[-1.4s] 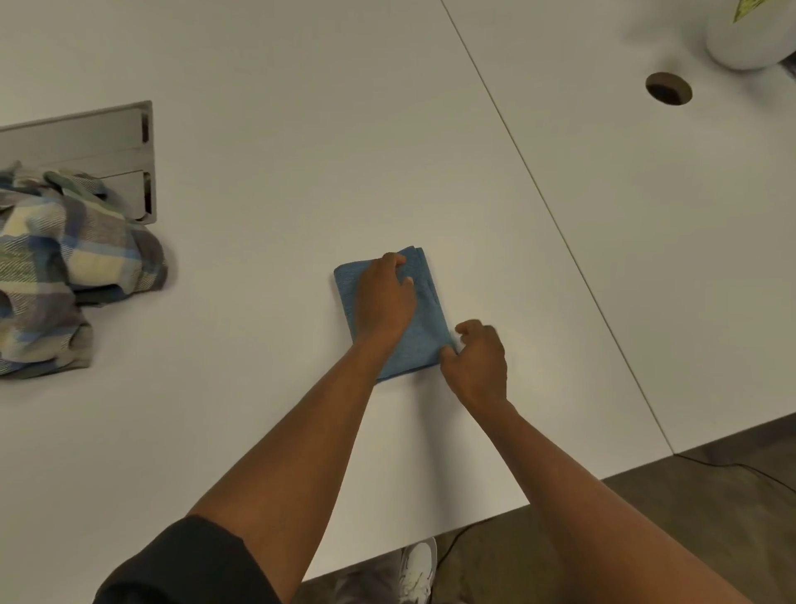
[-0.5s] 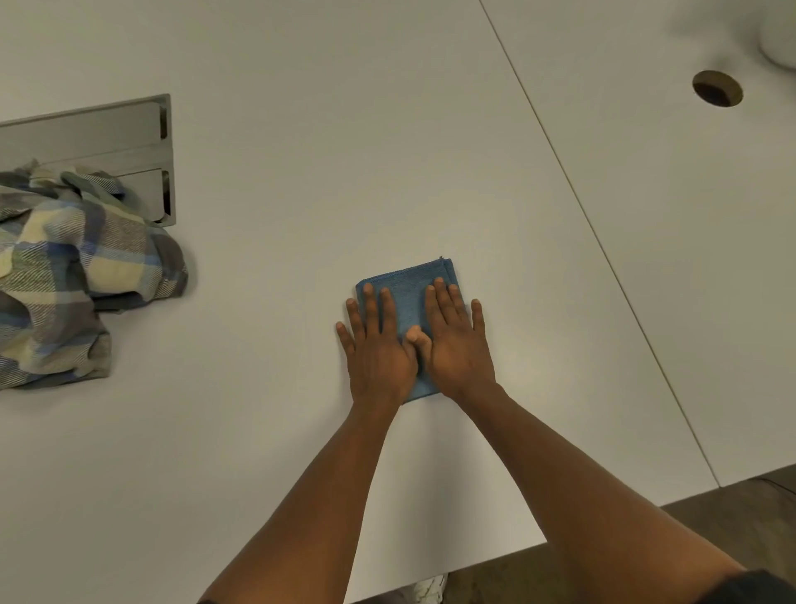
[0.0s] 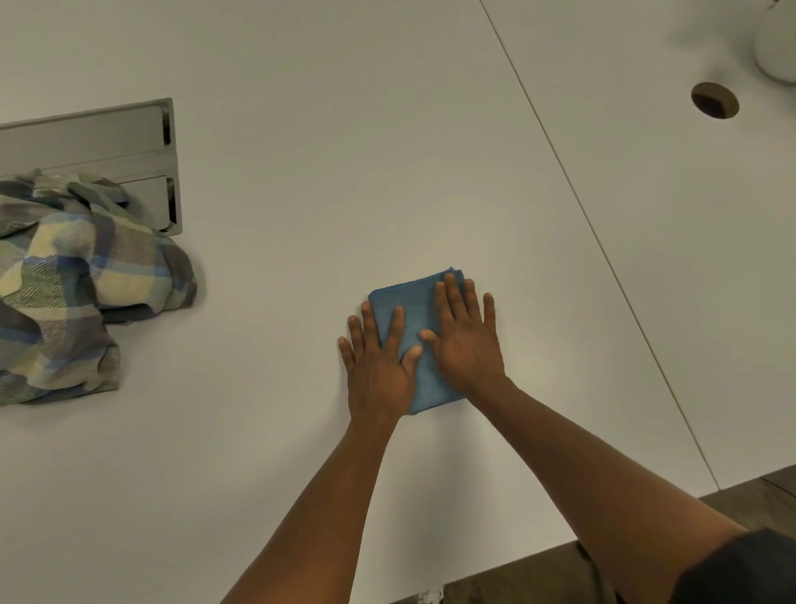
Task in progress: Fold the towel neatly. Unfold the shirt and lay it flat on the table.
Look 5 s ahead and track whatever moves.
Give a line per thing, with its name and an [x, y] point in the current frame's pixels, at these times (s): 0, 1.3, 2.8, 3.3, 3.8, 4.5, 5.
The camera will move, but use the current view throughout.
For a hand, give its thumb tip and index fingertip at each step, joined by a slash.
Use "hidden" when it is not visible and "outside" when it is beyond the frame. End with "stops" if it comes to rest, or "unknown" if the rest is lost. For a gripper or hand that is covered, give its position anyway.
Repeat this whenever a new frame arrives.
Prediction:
blue folded towel: [422, 341] [384, 463] outside outside outside stops
plaid flannel shirt: [75, 284] [75, 284] [75, 284] [75, 284] [75, 284] [79, 292] [209, 337]
left hand: [415, 343]/[392, 307] [346, 485]/[335, 477] outside outside outside [52, 379]/[35, 328] [285, 403]/[259, 367]
right hand: [423, 330]/[438, 288] [412, 464]/[424, 451] outside outside [21, 455]/[27, 436] [67, 353]/[74, 334] [281, 352]/[283, 357]

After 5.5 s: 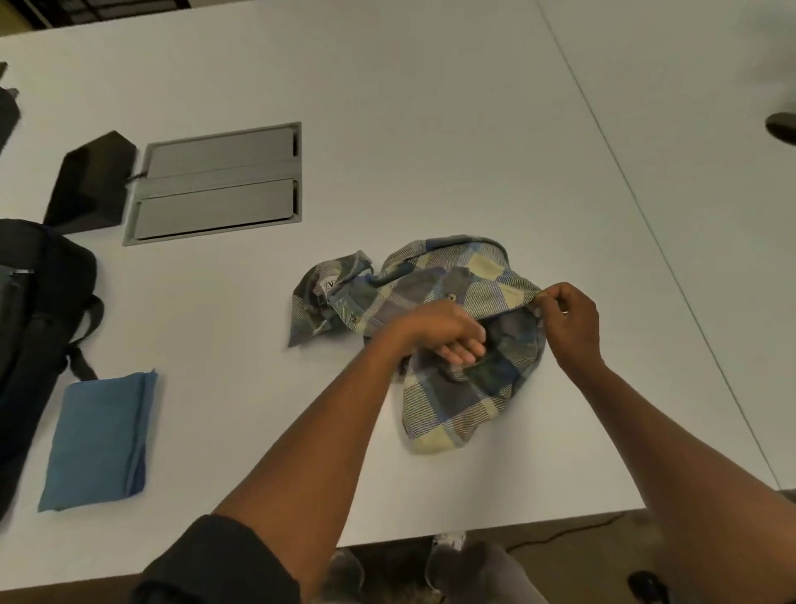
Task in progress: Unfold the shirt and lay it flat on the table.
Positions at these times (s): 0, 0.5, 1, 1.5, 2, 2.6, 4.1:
plaid flannel shirt: [435, 330] [439, 330] [439, 306] [387, 297] [322, 262] [305, 301] [278, 324]
left hand: [480, 330]/[479, 338] [428, 252]/[428, 245] [401, 168]/[413, 169] [349, 84]/[365, 85] [200, 105]/[195, 82] [153, 162]/[184, 160] [240, 234]/[249, 201]
right hand: [543, 298]/[539, 308] [509, 300]/[511, 285] [477, 242]/[477, 238] [453, 183]/[452, 160] [563, 87]/[551, 56] [285, 324]/[267, 273] [258, 214]/[250, 198]

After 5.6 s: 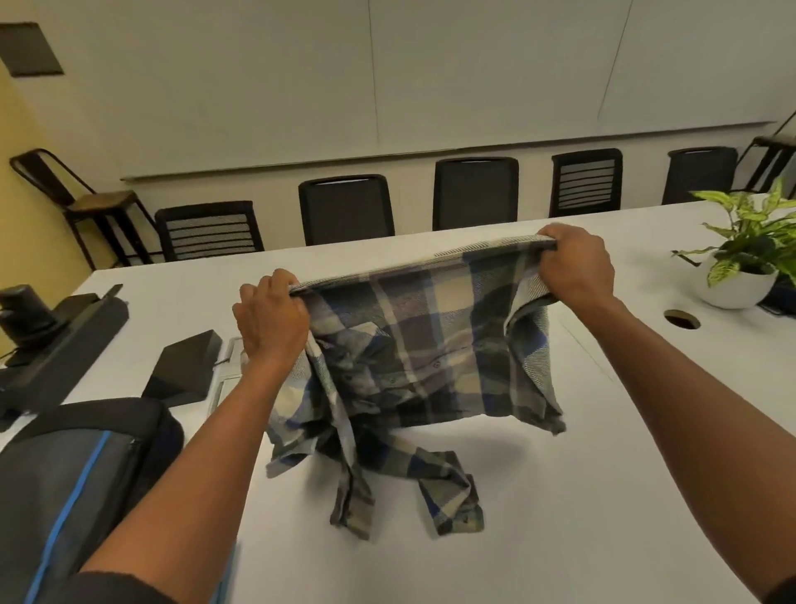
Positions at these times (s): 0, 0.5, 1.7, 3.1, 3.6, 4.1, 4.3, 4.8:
plaid flannel shirt: [417, 355] [425, 343] [450, 356] [417, 158] [445, 362] [462, 434] [469, 475] [461, 484]
left hand: [286, 296]/[289, 285] [308, 320]/[312, 329] [332, 295]/[332, 285] [327, 120]/[332, 109] [359, 395]/[362, 383] [377, 560]/[363, 562] outside [458, 554]/[451, 537]
right hand: [544, 243]/[538, 235] [546, 218]/[525, 211] [538, 279]/[533, 283] [546, 117]/[538, 107] [546, 338]/[537, 335] [618, 496]/[599, 484] [647, 557]/[628, 543] [630, 517]/[634, 508]

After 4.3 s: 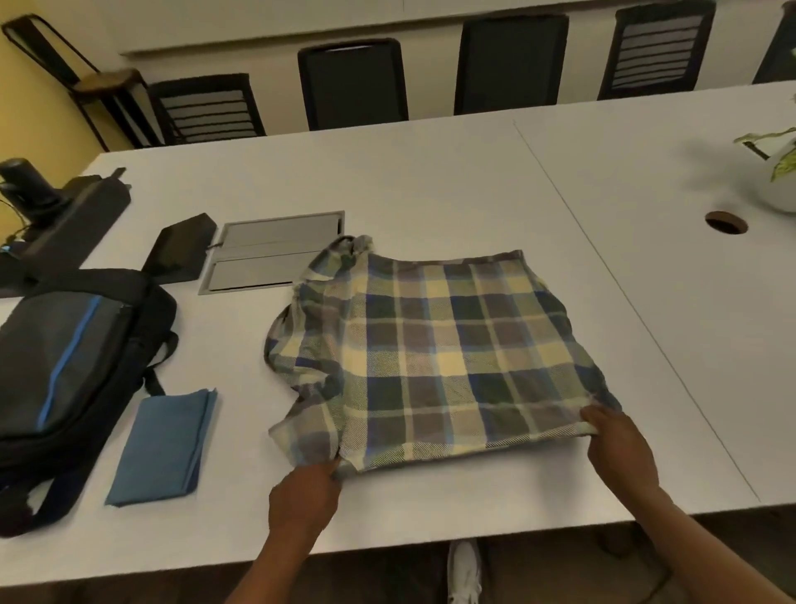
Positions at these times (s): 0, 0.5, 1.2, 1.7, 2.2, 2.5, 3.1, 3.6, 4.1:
plaid flannel shirt: [429, 357] [426, 368] [427, 365] [427, 362] [432, 357] [429, 361] [437, 364] [443, 366] [424, 369]
left hand: [342, 474]/[336, 472] [404, 423]/[403, 409] [512, 363]/[503, 333] [511, 337]/[500, 316] [511, 341]/[497, 317] [510, 344]/[497, 317] [456, 342]/[443, 320] [378, 364]/[367, 339] [277, 357]/[260, 348]
right hand: [597, 445]/[582, 431] [591, 409]/[599, 403] unknown

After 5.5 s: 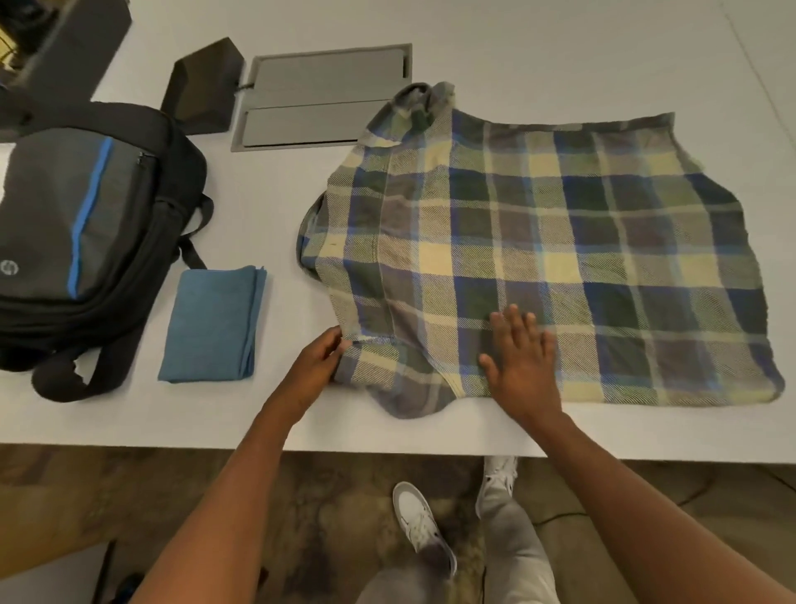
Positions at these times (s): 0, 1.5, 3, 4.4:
left hand: [345, 338]/[359, 331] [310, 338]/[287, 332] [397, 399]/[401, 381] [397, 410]/[396, 394]
right hand: [484, 354]/[497, 317] [474, 368]/[486, 323] [562, 399]/[566, 386] [727, 402]/[716, 383]

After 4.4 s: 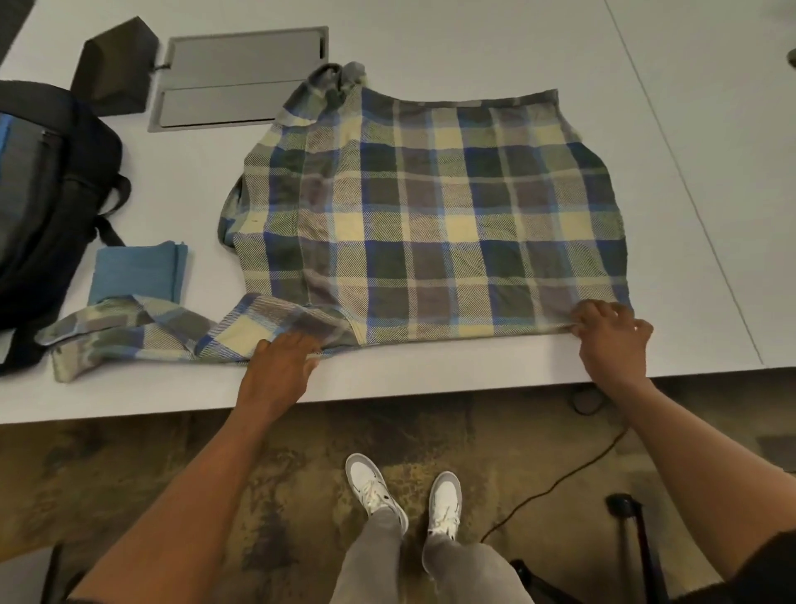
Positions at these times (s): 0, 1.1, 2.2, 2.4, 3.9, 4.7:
left hand: [313, 362]/[313, 349] [309, 357]/[279, 325] [330, 310]/[328, 316] [346, 263]/[342, 244] [364, 96]/[363, 98] [363, 83]/[359, 76]
right hand: [591, 332]/[583, 317] [555, 319]/[553, 301] [503, 286]/[509, 289] [461, 260]/[467, 237] [424, 117]/[422, 104] [410, 122]/[410, 117]

